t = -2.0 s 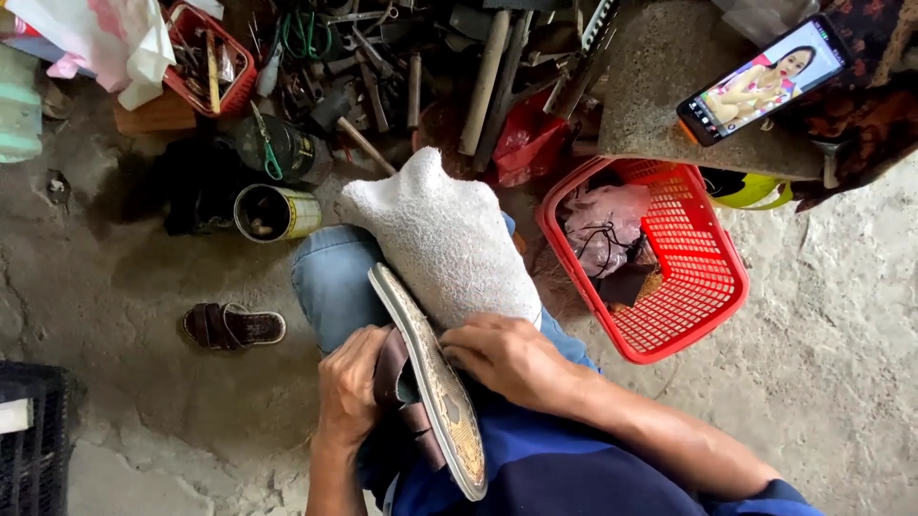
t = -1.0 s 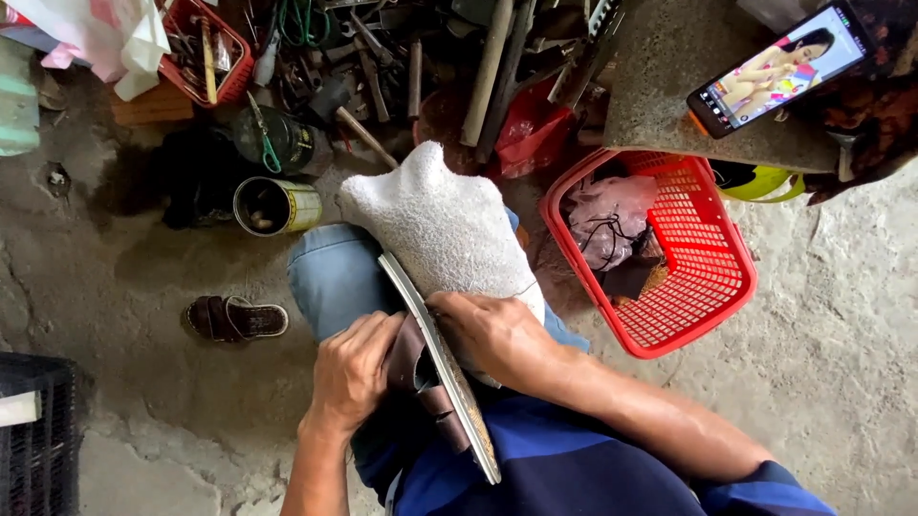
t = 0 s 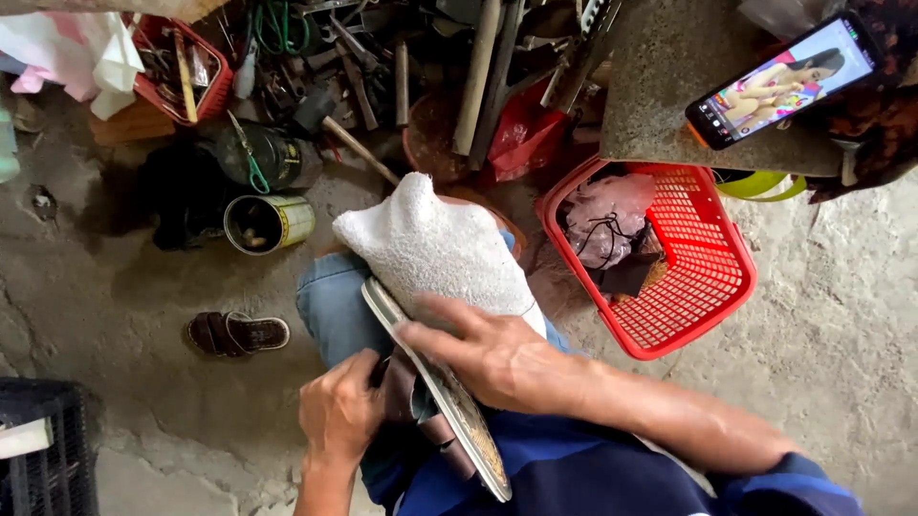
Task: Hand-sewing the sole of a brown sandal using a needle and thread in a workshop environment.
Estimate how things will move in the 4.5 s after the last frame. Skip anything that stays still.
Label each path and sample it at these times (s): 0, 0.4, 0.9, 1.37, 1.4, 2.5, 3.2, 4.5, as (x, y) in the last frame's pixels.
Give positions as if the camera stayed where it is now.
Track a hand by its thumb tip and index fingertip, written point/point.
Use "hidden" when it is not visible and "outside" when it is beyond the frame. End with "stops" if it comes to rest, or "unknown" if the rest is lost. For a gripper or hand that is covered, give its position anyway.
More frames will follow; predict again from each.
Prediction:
brown leather sandal: (435, 393) (430, 397) (430, 398) (430, 398) (430, 398) (419, 405) (431, 424) (438, 441)
sewing needle (hooked awl): hidden hidden (384, 366) (356, 382) (358, 382) (313, 411) (345, 381) hidden
left hand: (392, 361)/(374, 368) (388, 370)/(385, 363) (377, 383)/(380, 373) (362, 391)/(348, 371) (365, 394)/(351, 372) (334, 410)/(316, 422) (341, 385)/(342, 400) (315, 385)/(332, 377)
right hand: (455, 359)/(407, 325) (411, 336)/(390, 333) (423, 341)/(407, 336) (424, 340)/(407, 335) (425, 339)/(408, 335) (460, 374)/(418, 330) (366, 382)/(363, 357) (361, 366)/(351, 356)

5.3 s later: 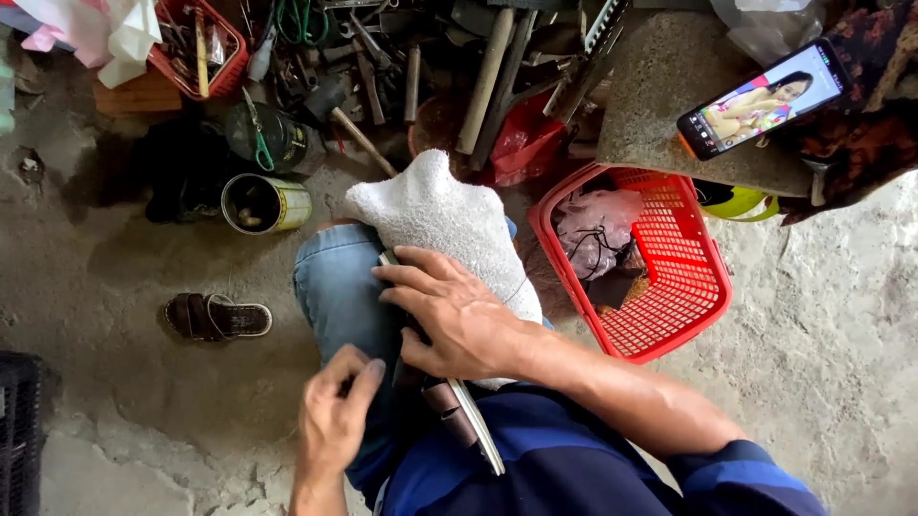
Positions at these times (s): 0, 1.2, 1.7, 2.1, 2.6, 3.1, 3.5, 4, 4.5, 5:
brown leather sandal: (443, 390) (431, 366) (427, 369) (426, 370) (426, 368) (425, 369) (427, 368) (431, 367) (432, 363) (426, 370)
left hand: (375, 371)/(369, 395) (391, 354)/(389, 321) (396, 354)/(385, 321) (398, 349)/(386, 322) (397, 350)/(380, 317) (357, 351)/(378, 308) (387, 335)/(384, 304) (407, 345)/(394, 325) (364, 362)/(367, 355) (232, 475)/(230, 467)
right hand: (414, 337)/(390, 299) (589, 290)/(571, 269) (787, 135)/(851, 73) (774, 132)/(846, 74) (778, 127)/(847, 72) (812, 106)/(841, 70) (618, 185)/(659, 151) (454, 345)/(460, 339) (445, 375)/(427, 297) (438, 340)/(423, 312)

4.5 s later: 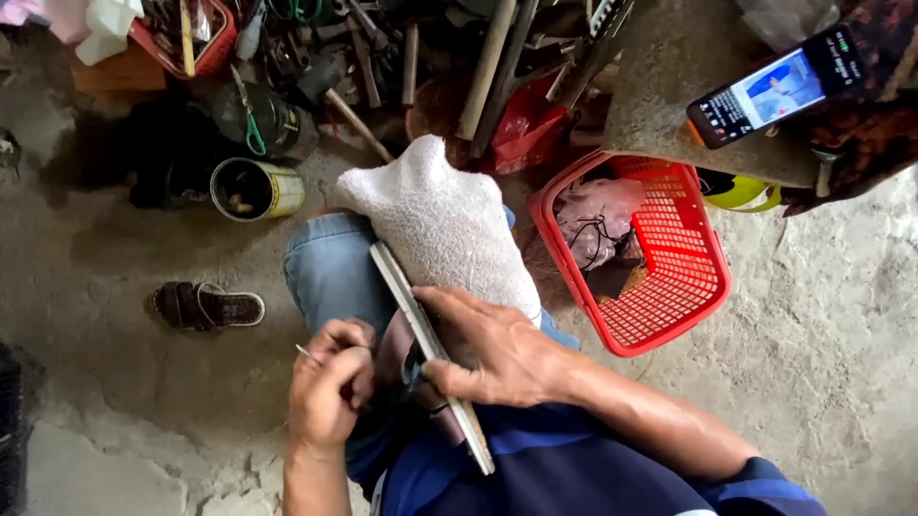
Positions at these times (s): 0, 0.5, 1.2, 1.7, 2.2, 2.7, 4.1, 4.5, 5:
brown leather sandal: (427, 358) (421, 366) (436, 357) (444, 348) (468, 328) (487, 299) (490, 321) (503, 320) (414, 365)
sewing needle (hooked awl): (306, 353) hidden hidden hidden hidden (288, 368) (469, 318) (462, 316) hidden
left hand: (357, 355)/(360, 348) (225, 463)/(222, 454) (375, 365)/(337, 310) (413, 379)/(415, 346) (434, 356)/(438, 329) (309, 365)/(285, 335) (447, 366)/(460, 324) (432, 366)/(452, 323) (342, 382)/(367, 341)
right hand: (441, 372)/(423, 290) (435, 337)/(418, 305) (579, 305)/(574, 338) (509, 483)/(484, 339) (505, 410)/(489, 349) (573, 288)/(551, 277) (574, 310)/(562, 293) (559, 361)/(543, 311) (454, 419)/(443, 331)

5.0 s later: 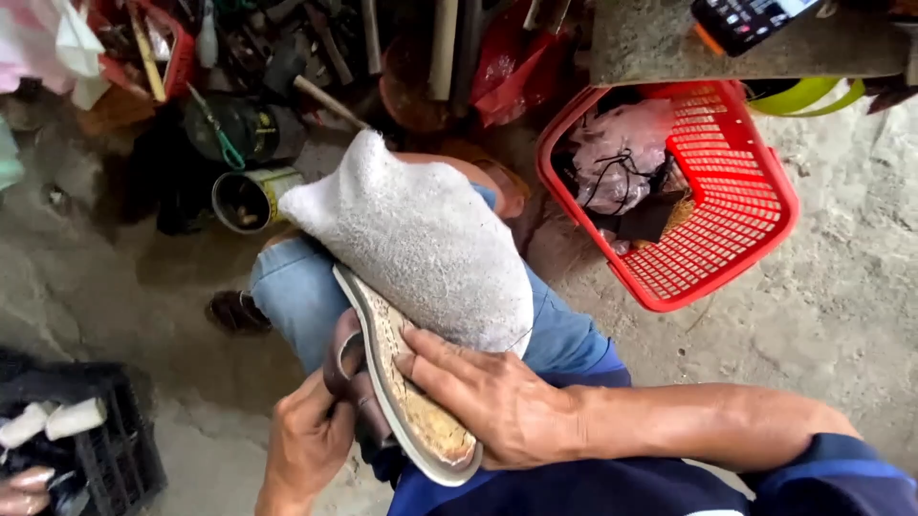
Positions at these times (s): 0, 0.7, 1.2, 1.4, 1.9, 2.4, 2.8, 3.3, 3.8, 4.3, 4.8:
brown leather sandal: (403, 381) (405, 387) (413, 393) (412, 395) (416, 396) (414, 403) (405, 401) (389, 398) (393, 399) (399, 390) (403, 400)
dark sewing thread: hidden hidden hidden hidden hidden hidden hidden (424, 211) (452, 268) (474, 274) (484, 274)
left hand: (345, 401)/(361, 357) (349, 399)/(363, 380) (375, 392)/(379, 357) (365, 390)/(381, 373) (361, 399)/(382, 382) (370, 374)/(378, 384) (365, 385)/(370, 376) (368, 381)/(365, 345) (371, 369)/(368, 340) (368, 357)/(364, 341) (371, 382)/(370, 350)
right hand: (442, 440)/(412, 355) (444, 435)/(411, 359) (456, 427)/(419, 358) (456, 425)/(421, 360) (459, 423)/(422, 360) (457, 429)/(421, 371) (449, 444)/(409, 371) (454, 290)/(440, 263) (428, 394)/(432, 396) (420, 353)/(392, 312) (433, 358)/(406, 342)

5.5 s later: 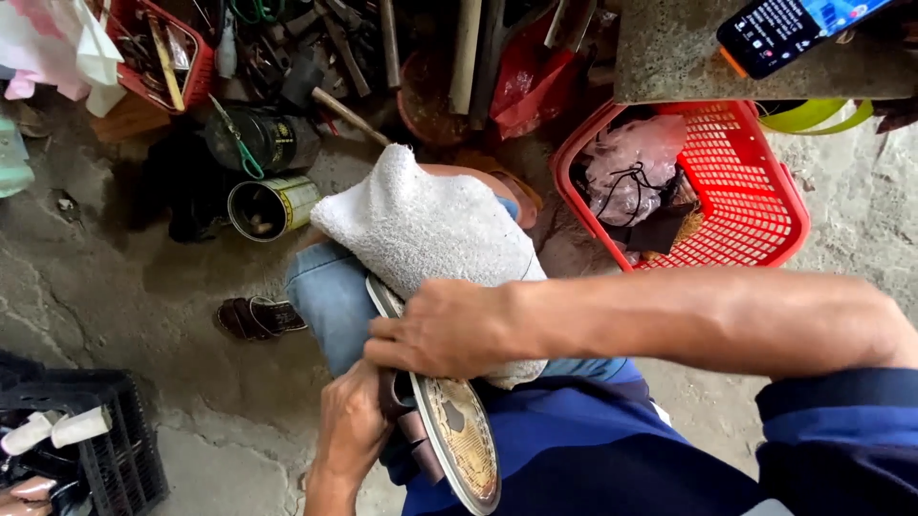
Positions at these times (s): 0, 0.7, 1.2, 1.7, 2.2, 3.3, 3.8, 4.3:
brown leather sandal: (439, 401) (428, 396) (414, 404) (454, 391) (447, 414) (428, 385) (426, 384) (434, 374)
sewing needle (hooked awl): hidden (330, 407) (351, 373) hidden hidden hidden hidden hidden
left hand: (390, 385)/(394, 369) (348, 401)/(336, 416) (345, 378)/(346, 386) (373, 382)/(364, 421) (340, 369)/(347, 360) (387, 399)/(382, 417) (348, 377)/(335, 397) (395, 363)/(379, 330)
right hand: (424, 350)/(399, 343) (487, 353)/(436, 316) (382, 354)/(359, 331) (371, 343)/(380, 337) (361, 355)/(359, 348) (434, 421)/(395, 328) (466, 363)/(444, 338) (527, 401)/(515, 415)

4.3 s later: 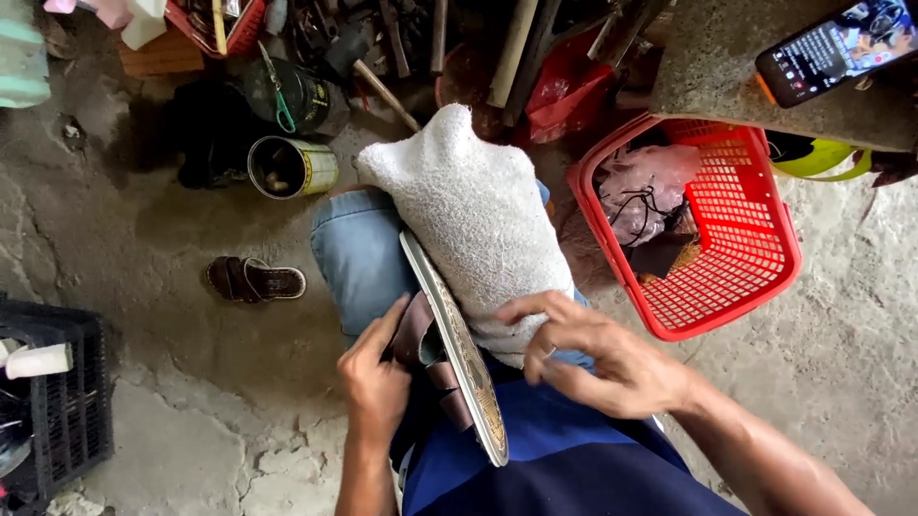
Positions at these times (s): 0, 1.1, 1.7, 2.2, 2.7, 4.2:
brown leather sandal: (448, 353) (501, 313) (499, 313) (483, 317) (483, 320) (487, 338)
sewing needle (hooked awl): hidden (438, 331) (469, 325) hidden hidden (431, 373)
left hand: (410, 335)/(403, 299) (431, 331)/(444, 309) (442, 305)/(454, 288) (363, 403)/(351, 406) (237, 429)/(219, 413) (439, 359)/(450, 367)
right hand: (554, 376)/(540, 389) (600, 340)/(570, 333) (597, 345)/(563, 331) (546, 384)/(518, 341) (533, 408)/(515, 340) (555, 321)/(566, 346)

